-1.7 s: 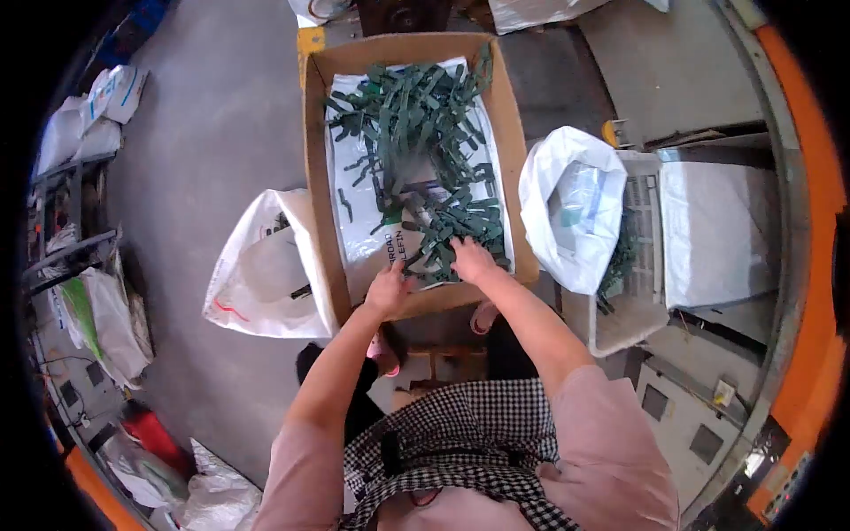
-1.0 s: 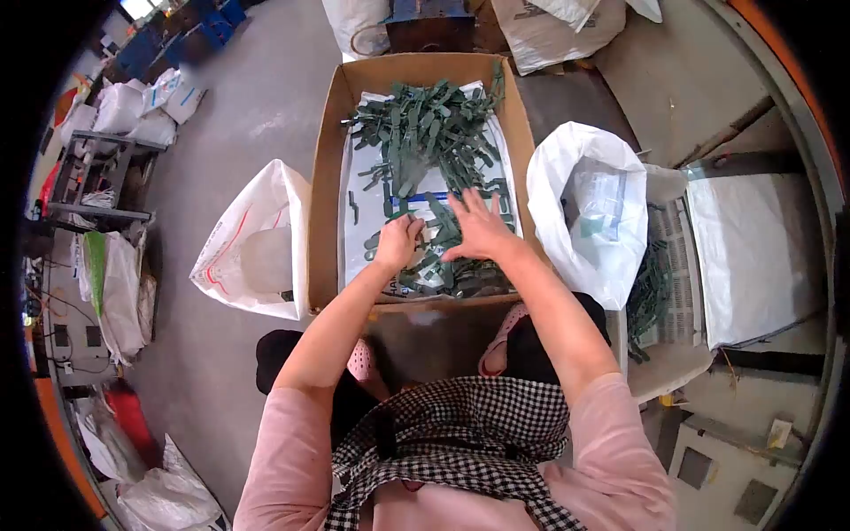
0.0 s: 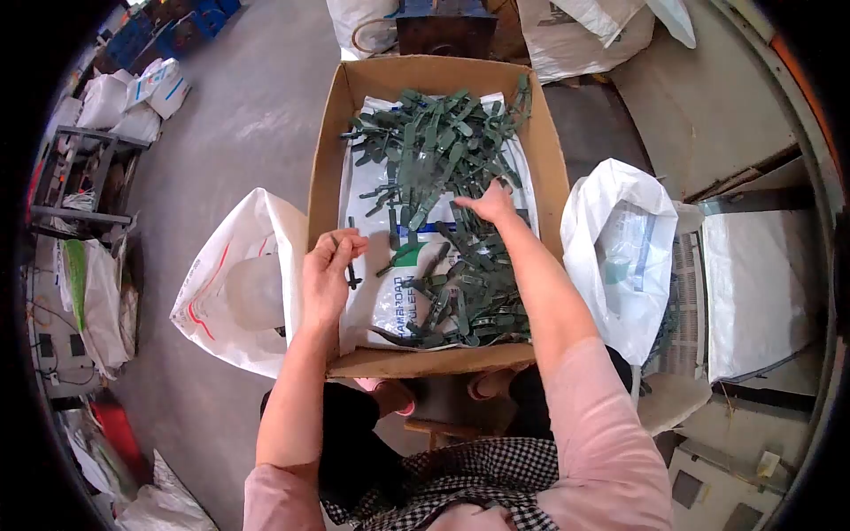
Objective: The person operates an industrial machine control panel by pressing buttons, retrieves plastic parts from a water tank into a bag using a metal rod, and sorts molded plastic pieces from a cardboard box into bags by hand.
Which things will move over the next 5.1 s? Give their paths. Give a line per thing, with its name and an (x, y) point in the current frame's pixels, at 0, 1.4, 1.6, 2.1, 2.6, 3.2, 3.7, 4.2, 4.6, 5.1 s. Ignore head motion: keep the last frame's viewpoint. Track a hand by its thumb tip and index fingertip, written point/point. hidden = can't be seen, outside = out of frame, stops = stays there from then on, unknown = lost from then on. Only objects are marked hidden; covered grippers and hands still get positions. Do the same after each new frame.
green plastic sprue with strips: hidden (365, 259) (447, 292) hidden hidden hidden hidden hidden hidden hidden
green plastic sprue with strips: hidden hidden hidden hidden (400, 283) (444, 293) hidden hidden hidden hidden
green plastic sprue with strips: hidden hidden hidden hidden hidden hidden (430, 281) (442, 278) (454, 289) (443, 268)
left hand: (350, 240)/(363, 240) (412, 259)/(395, 266) (434, 263)/(439, 280) (319, 261)/(317, 250) (392, 288)/(390, 265) (433, 280)/(436, 281) (400, 267)/(402, 265) (438, 283)/(440, 273) (436, 269)/(435, 269) (410, 249)/(422, 254)
right hand: (459, 204)/(492, 181) (451, 312)/(457, 259) (437, 328)/(465, 234) (480, 301)/(482, 273) (413, 291)/(408, 275) (437, 321)/(439, 259) (443, 284)/(445, 279) (453, 278)/(452, 276) (443, 316)/(465, 238) (449, 296)/(456, 265)

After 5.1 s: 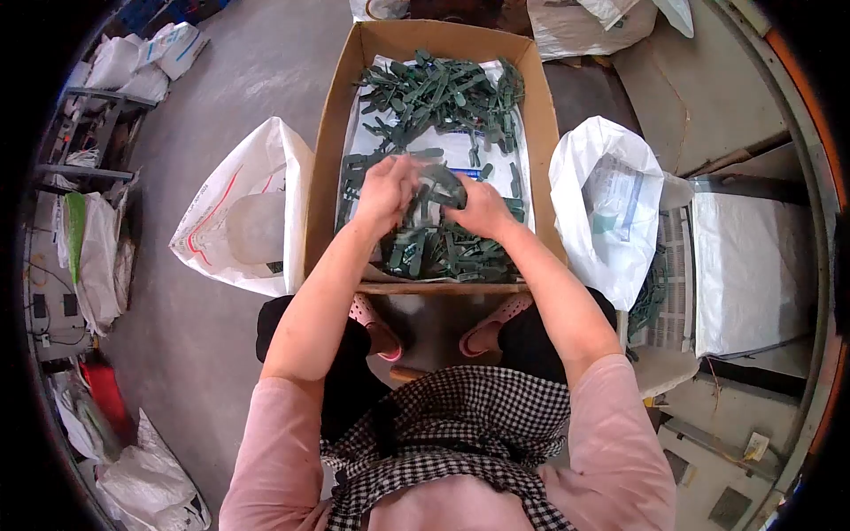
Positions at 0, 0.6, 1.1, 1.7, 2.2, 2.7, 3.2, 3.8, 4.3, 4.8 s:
green plastic sprue with strips: hidden (403, 204) (432, 206) (445, 196) (297, 163) hidden hidden hidden hidden hidden
green plastic sprue with strips: hidden hidden hidden hidden (399, 202) (407, 177) (433, 205) (231, 210) hidden hidden
left hand: (410, 159)/(420, 166) (246, 180)/(233, 179) (429, 207)/(440, 194) (425, 177)/(435, 193) (299, 161)/(297, 170) (397, 189)/(383, 201) (413, 175)/(420, 197) (275, 191)/(263, 179) (393, 200)/(397, 193) (395, 209)/(394, 202)
right hand: (442, 212)/(450, 186) (409, 228)/(413, 205) (433, 205)/(437, 188) (445, 218)/(447, 184) (415, 225)/(418, 197) (408, 210)/(413, 202) (422, 244)/(426, 162) (369, 206)/(370, 187) (396, 204)/(404, 157) (429, 240)/(429, 211)

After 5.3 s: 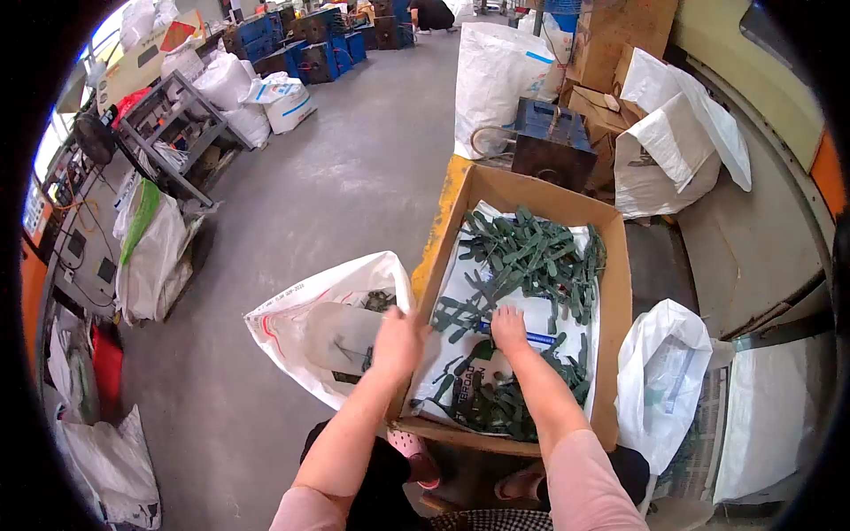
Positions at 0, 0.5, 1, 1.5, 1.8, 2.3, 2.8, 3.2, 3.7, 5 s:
green plastic sprue with strips: (467, 316) (525, 373) hidden hidden hidden hidden hidden hidden hidden hidden
green plastic sprue with strips: hidden hidden (498, 320) (490, 329) (507, 364) (524, 388) hidden hidden hidden hidden
green plastic sprue with strips: hidden hidden hidden hidden hidden (474, 328) (472, 310) (476, 325) (532, 377) hidden
left hand: (425, 334)/(412, 319) (508, 355)/(506, 367) (471, 351)/(466, 347) (439, 331)/(427, 319) (498, 354)/(494, 338) (510, 360)/(510, 367) (375, 317)/(363, 303) (466, 347)/(461, 333) (517, 349)/(523, 363) (503, 350)/(487, 349)
right hand: (499, 330)/(499, 310) (518, 391)/(542, 341) (509, 399)/(513, 367) (499, 333)/(498, 325) (532, 373)/(528, 358) (511, 392)/(519, 360) (473, 320)/(482, 301) (468, 338)/(471, 334) (503, 412)/(517, 347) (523, 387)/(509, 367)

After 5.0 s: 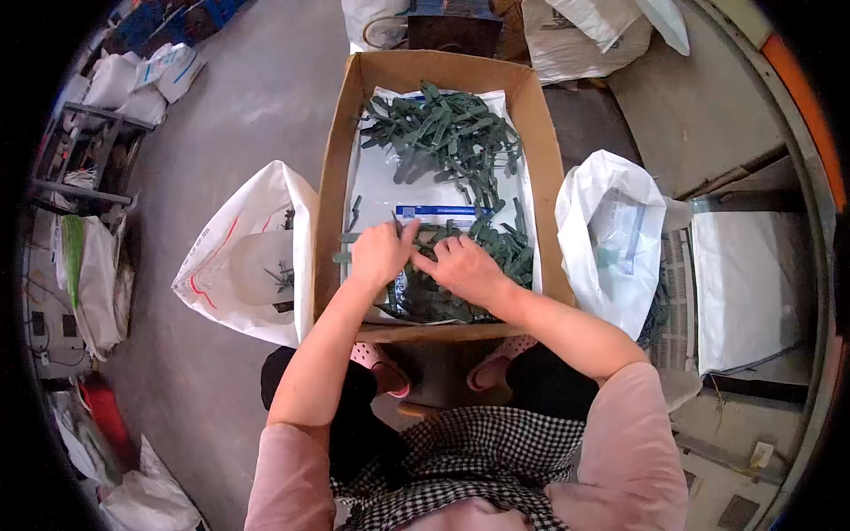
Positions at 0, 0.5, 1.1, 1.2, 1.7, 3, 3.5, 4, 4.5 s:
green plastic sprue with strips: (405, 242) (429, 249) hidden hidden hidden hidden hidden hidden hidden
green plastic sprue with strips: hidden hidden (450, 163) (425, 190) (397, 231) hidden hidden hidden hidden
green plastic sprue with strips: hidden hidden hidden hidden hidden (406, 217) (411, 237) (431, 261) hidden
left hand: (411, 226)/(395, 229) (410, 225)/(411, 236) (296, 223)/(278, 212) (308, 221)/(290, 208) (374, 221)/(364, 209) (345, 201)/(349, 207) (414, 230)/(394, 238) (419, 245)/(419, 250) (293, 217)/(278, 203)
right hand: (444, 262)/(419, 242) (426, 276)/(436, 242) (450, 189)/(450, 168) (437, 211)/(425, 196) (434, 255)/(417, 252) (415, 224)/(430, 212) (439, 275)/(422, 239) (442, 285)/(442, 245) (430, 232)/(424, 214)

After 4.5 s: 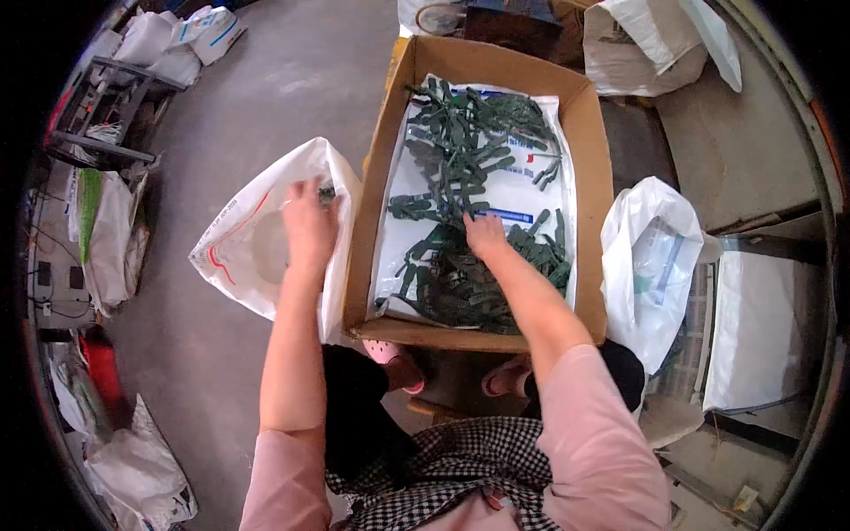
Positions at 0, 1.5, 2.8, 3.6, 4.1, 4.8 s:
left hand: (336, 202)/(321, 183) (443, 239)/(447, 230) (414, 231)/(412, 227) (467, 260)/(472, 247) (461, 254)/(456, 253) (442, 214)/(423, 218)
right hand: (471, 233)/(468, 213) (488, 278)/(488, 264) (471, 279)/(477, 242) (470, 263)/(485, 224) (478, 296)/(485, 266) (475, 244)/(464, 226)

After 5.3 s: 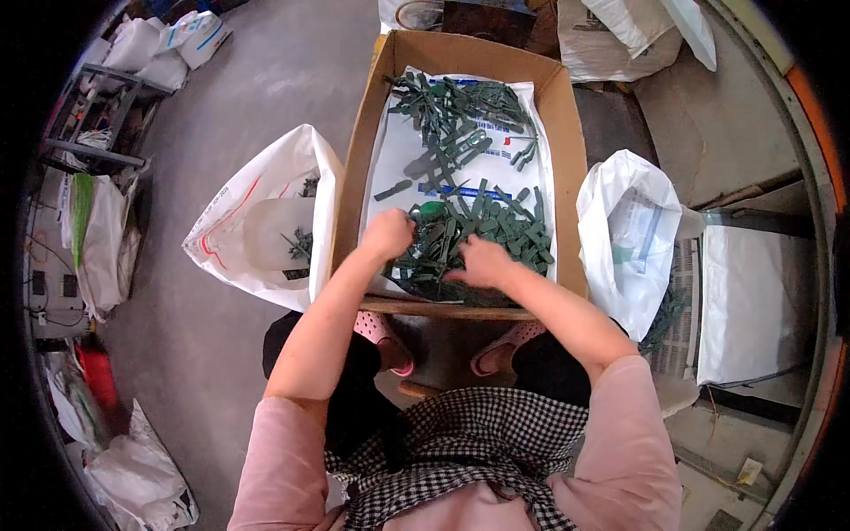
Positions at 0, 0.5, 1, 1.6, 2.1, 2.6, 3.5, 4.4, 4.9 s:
green plastic sprue with strips: hidden hidden (443, 163) (441, 170) (446, 210) hidden hidden hidden hidden
green plastic sprue with strips: hidden hidden hidden hidden (454, 144) (454, 144) (442, 148) (454, 234) hidden
left hand: (414, 221)/(405, 225) (452, 233)/(453, 209) (434, 205)/(442, 221) (311, 180)/(301, 164) (444, 199)/(448, 207) (436, 231)/(440, 224) (303, 181)/(283, 166) (441, 212)/(447, 225) (316, 184)/(304, 172)
right hand: (451, 278)/(464, 254) (466, 227)/(465, 231) (441, 260)/(443, 193) (451, 178)/(455, 174) (441, 242)/(466, 169) (447, 239)/(442, 218) (442, 154)/(441, 147) (446, 262)/(458, 188) (436, 191)/(437, 176)

